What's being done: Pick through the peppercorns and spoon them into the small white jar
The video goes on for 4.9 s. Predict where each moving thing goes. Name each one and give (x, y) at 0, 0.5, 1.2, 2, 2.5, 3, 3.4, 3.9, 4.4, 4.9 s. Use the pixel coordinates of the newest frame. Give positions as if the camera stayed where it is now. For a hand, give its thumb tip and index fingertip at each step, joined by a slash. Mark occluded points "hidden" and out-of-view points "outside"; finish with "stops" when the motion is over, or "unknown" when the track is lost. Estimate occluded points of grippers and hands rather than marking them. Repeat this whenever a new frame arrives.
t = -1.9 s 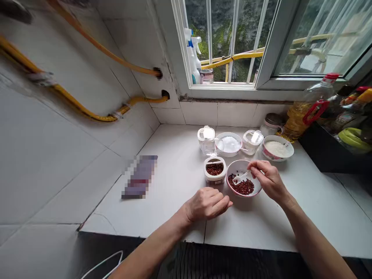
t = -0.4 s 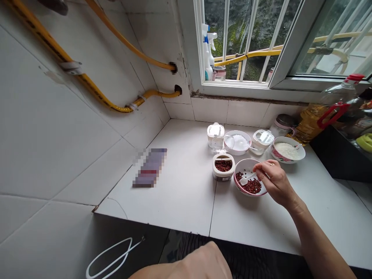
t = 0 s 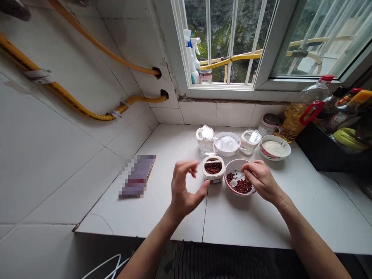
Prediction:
small white plastic spoon: (237, 180) (240, 174) (240, 170) (236, 175) (238, 174) (238, 172) (238, 172) (238, 166) (231, 162) (234, 177)
left hand: (208, 181)/(201, 165) (218, 181)/(200, 152) (211, 179)/(200, 157) (228, 199)/(241, 192) (229, 201)/(240, 193) (231, 202)/(242, 193) (230, 205)/(240, 198) (227, 202)/(239, 196) stops
right hand: (246, 169)/(242, 175) (251, 162)/(247, 168) (251, 161)/(249, 164) (244, 167)/(242, 171) (247, 165)/(245, 168) (248, 163)/(246, 165) (248, 163)/(246, 165) (249, 157)/(248, 159) (245, 164)/(241, 166) (242, 169)/(239, 174)

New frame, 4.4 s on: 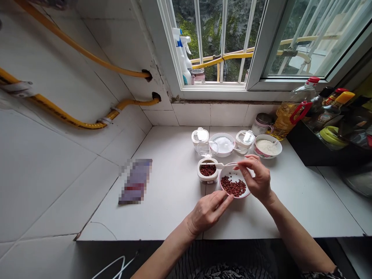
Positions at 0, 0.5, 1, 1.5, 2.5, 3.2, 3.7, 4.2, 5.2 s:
small white plastic spoon: (226, 165) (229, 177) (232, 177) (226, 163) (232, 178) (233, 178) (232, 181) (232, 176) (233, 171)
right hand: (239, 166)/(235, 168) (236, 170)/(234, 175) (240, 168)/(239, 173) (238, 162)/(237, 162) (240, 168)/(239, 173) (241, 167)/(240, 173) (238, 170)/(237, 176) (241, 165)/(240, 170) (240, 167)/(237, 172)

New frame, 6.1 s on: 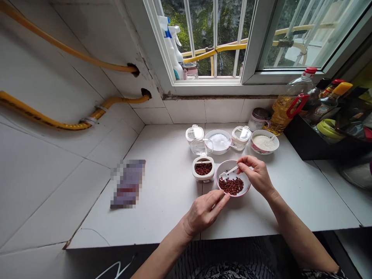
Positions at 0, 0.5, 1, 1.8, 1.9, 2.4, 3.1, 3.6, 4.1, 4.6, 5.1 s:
small white plastic spoon: (229, 172) (213, 166) (229, 174) (227, 177) (228, 177) (226, 162) (228, 169) (229, 174) (229, 175) (229, 174) (225, 164)
right hand: (238, 162)/(237, 166) (228, 167)/(222, 169) (237, 164)/(234, 169) (235, 167)/(233, 173) (237, 166)/(235, 172) (238, 157)/(237, 158) (237, 165)/(233, 170) (236, 166)/(234, 172) (238, 165)/(236, 170) (239, 164)/(237, 170) (238, 157)/(237, 158)

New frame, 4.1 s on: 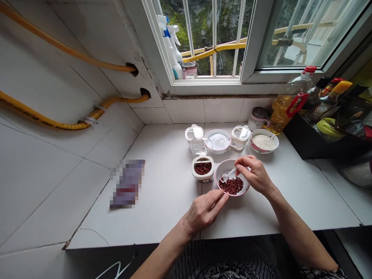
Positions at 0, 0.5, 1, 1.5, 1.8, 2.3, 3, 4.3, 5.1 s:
small white plastic spoon: (228, 174) (229, 174) (225, 163) (229, 165) (229, 171) (226, 178) (228, 175) (227, 174) (226, 178)
right hand: (237, 164)/(235, 170) (238, 163)/(236, 169) (237, 156)/(236, 157) (240, 161)/(236, 164) (237, 164)/(234, 169) (236, 167)/(233, 172) (238, 164)/(236, 170) (235, 166)/(232, 172) (236, 168)/(232, 173)

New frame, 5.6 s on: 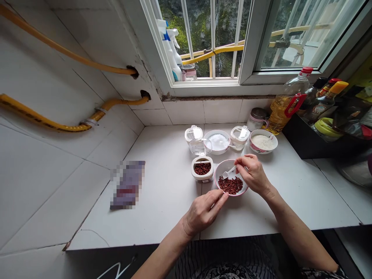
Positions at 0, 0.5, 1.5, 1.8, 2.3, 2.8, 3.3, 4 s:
small white plastic spoon: (229, 171) (226, 178) (225, 161) (232, 175) (227, 178) (228, 177) (227, 175) (232, 167)

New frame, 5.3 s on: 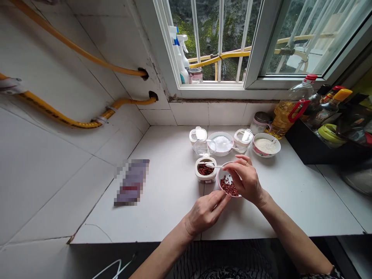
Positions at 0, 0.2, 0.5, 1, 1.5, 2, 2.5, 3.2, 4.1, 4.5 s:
small white plastic spoon: (216, 166) (230, 165) (233, 174) (229, 176) (232, 173) (216, 166) (230, 174) (231, 172) (234, 176) (231, 179)
right hand: (231, 169)/(225, 171) (243, 165)/(239, 168) (241, 168)/(237, 172) (240, 167)/(238, 171) (243, 164)/(242, 166) (232, 167)/(227, 169) (238, 168)/(235, 172) (242, 163)/(240, 166) (243, 167)/(241, 171) (240, 170)/(237, 174)

